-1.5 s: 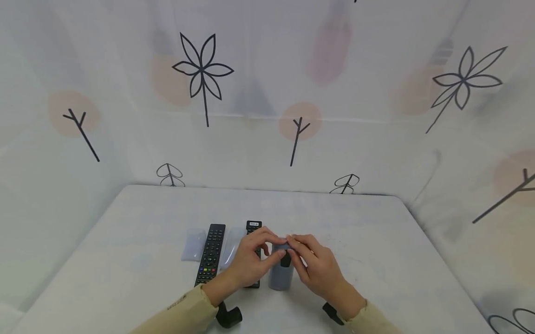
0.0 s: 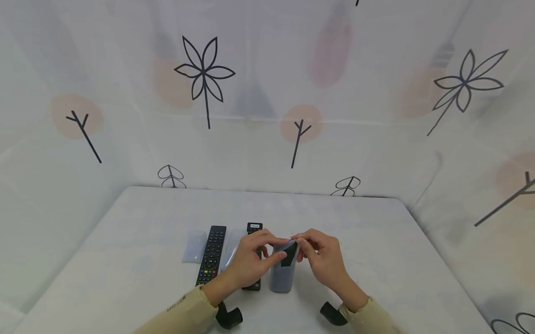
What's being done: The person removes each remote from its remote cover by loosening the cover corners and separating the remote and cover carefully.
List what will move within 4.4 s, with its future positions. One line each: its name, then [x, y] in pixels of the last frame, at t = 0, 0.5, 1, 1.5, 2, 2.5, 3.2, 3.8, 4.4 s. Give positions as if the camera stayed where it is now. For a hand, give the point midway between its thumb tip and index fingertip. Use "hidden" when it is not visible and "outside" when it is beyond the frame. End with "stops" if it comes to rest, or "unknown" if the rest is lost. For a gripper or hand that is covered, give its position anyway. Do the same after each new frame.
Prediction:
left hand: [294, 250] [295, 254] [294, 251] [292, 249] [290, 250] [289, 246] [287, 243] [288, 240] [283, 244]
right hand: [303, 242] [301, 245] [299, 244] [296, 252] [297, 251] [296, 249] [297, 251] [304, 244] [304, 246]

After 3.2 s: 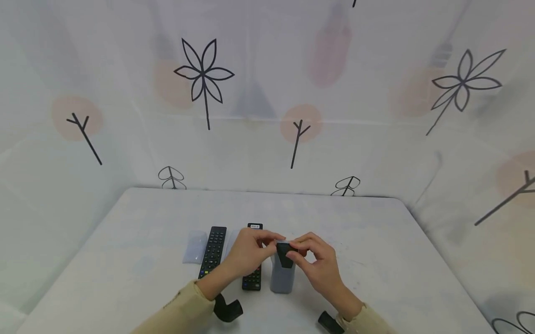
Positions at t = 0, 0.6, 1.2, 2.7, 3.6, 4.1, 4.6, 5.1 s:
translucent bluish remote cover: [283, 271] [284, 270] [283, 271] [283, 275] [282, 278] [282, 282] [283, 284] [284, 287]
left hand: [287, 243] [288, 240] [283, 244] [283, 254] [280, 262] [280, 269] [279, 273] [280, 276]
right hand: [297, 251] [304, 244] [304, 246] [303, 252] [303, 263] [302, 270] [302, 273] [300, 274]

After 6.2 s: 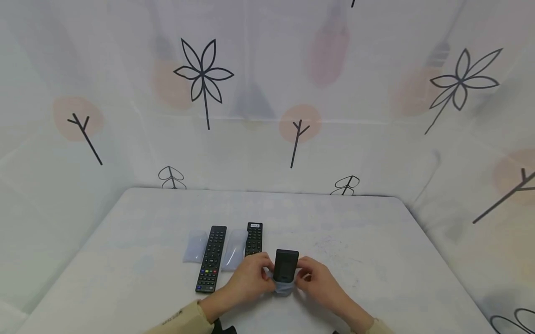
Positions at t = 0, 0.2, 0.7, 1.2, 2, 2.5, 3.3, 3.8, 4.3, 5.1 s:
black remote control: [285, 271] [285, 269] [285, 268] [285, 268] [288, 263] [288, 261] [291, 251] [291, 244] [291, 242] [293, 248]
translucent bluish remote cover: [283, 288] [283, 286] [283, 286] [283, 286] [282, 282] [281, 279] [276, 255] [270, 249] stops
left hand: [280, 282] [279, 282] [280, 281] [280, 281] [281, 266] [285, 252] [279, 242] [275, 238] [274, 234] [278, 240]
right hand: [300, 275] [301, 270] [300, 257] [295, 257] [302, 248] [301, 247] [311, 239] [320, 236] [321, 236] [317, 245]

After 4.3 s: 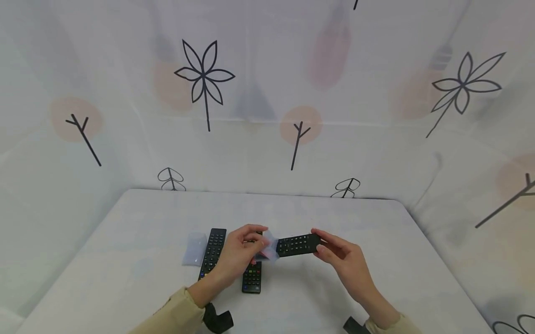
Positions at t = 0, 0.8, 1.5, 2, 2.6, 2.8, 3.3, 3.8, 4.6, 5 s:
black remote control: [292, 246] [294, 252] [295, 254] [296, 255] [298, 255] [298, 256] [300, 257] [301, 259] [312, 259] [314, 259]
translucent bluish remote cover: [267, 247] [270, 249] [268, 246] [267, 247] [264, 247] [263, 247] [263, 245] [260, 245] [251, 239] [258, 240]
left hand: [274, 237] [279, 243] [270, 241] [264, 242] [260, 239] [259, 238] [258, 237] [254, 236] [245, 231] [252, 233]
right hand: [323, 239] [318, 249] [318, 253] [320, 254] [323, 255] [323, 256] [326, 258] [328, 261] [339, 259] [340, 254]

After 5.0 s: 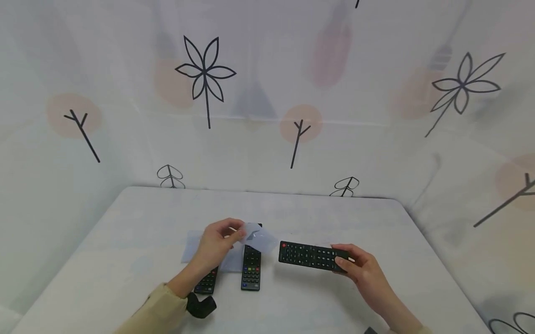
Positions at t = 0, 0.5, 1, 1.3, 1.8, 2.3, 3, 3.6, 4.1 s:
black remote control: [314, 257] [317, 266] [315, 264] [313, 262] [306, 259] [300, 260] [295, 258] stops
translucent bluish remote cover: [258, 238] [266, 238] [271, 249] stops
left hand: [252, 231] [264, 230] [273, 235] [277, 236] [281, 237] stops
right hand: [340, 253] [337, 242] [330, 236] [327, 235] [318, 236] [311, 236] [306, 237] stops

